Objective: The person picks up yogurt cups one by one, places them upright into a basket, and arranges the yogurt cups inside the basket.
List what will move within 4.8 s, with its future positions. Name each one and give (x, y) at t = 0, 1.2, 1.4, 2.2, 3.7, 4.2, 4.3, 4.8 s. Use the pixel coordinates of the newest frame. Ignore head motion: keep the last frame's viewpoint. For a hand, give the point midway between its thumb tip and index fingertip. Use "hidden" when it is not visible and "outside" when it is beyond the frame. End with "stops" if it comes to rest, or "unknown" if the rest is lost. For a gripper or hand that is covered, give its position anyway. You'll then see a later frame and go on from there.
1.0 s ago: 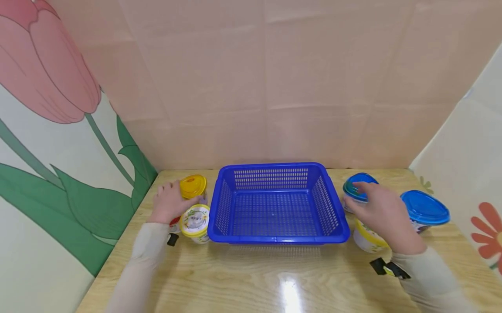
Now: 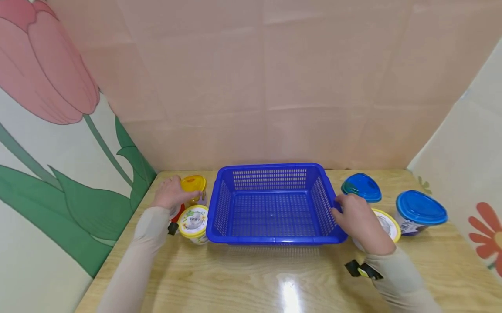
yogurt cup with triangular yellow lid: (195, 190) (197, 187) (196, 186) (201, 176) (221, 169) (233, 172) (235, 174) (240, 179)
left hand: (198, 187) (200, 186) (200, 182) (205, 173) (225, 165) (237, 169) (239, 170) (246, 174)

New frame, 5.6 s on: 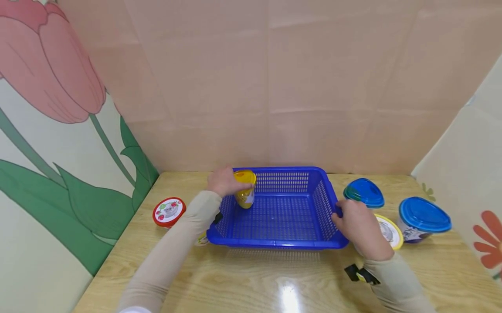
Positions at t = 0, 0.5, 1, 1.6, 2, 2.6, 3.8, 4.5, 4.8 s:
left hand: (252, 182) (252, 183) (251, 185) (249, 185) (248, 186) (245, 185) (219, 189) (198, 203) (188, 203)

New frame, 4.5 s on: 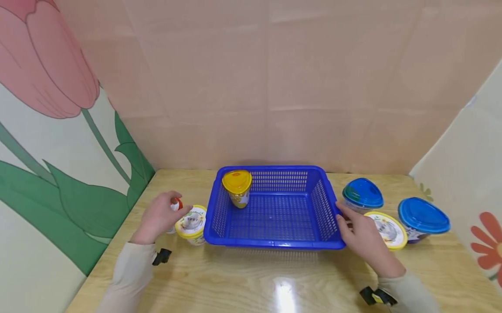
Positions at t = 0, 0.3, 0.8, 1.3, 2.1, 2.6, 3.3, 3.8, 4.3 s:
round yogurt cup with red-rimmed lid: (174, 208) (174, 208) (174, 208) (174, 208) (174, 208) (174, 208) (161, 208) (161, 203) (162, 197)
left hand: (194, 202) (183, 202) (177, 206) (175, 208) (173, 209) (172, 210) (167, 206) (166, 201) (168, 194)

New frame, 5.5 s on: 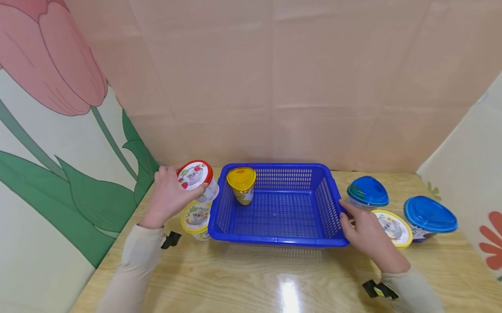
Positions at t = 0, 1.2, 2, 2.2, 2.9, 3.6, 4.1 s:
round yogurt cup with red-rimmed lid: (198, 181) (233, 188) (239, 197) (239, 200) (238, 208) (241, 212) (240, 211)
left hand: (203, 177) (239, 185) (244, 194) (244, 197) (246, 204) (249, 208) (249, 208)

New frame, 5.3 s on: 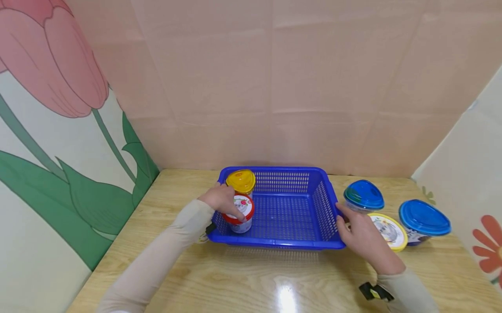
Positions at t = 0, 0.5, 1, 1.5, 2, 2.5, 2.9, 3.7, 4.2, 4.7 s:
round yogurt cup with yellow-rimmed lid: (200, 228) (200, 228) (200, 228) (200, 228) (200, 228) (200, 228) (198, 223) (194, 218) (195, 212) (194, 210)
left hand: (249, 209) (249, 209) (245, 204) (225, 195) (209, 207) (207, 217) (207, 220) (203, 214) (202, 209) (202, 208)

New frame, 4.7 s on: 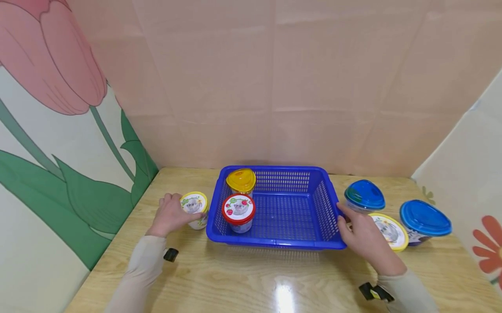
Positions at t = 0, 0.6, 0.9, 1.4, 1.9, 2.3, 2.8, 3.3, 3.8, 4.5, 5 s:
round yogurt cup with yellow-rimmed lid: (195, 210) (194, 209) (194, 208) (195, 205) (197, 203) (197, 201) (197, 198) (197, 194) (196, 189) (200, 183) (206, 179)
left hand: (201, 208) (201, 207) (200, 206) (200, 202) (200, 200) (200, 200) (200, 196) (200, 191) (200, 189) (203, 183) (209, 178)

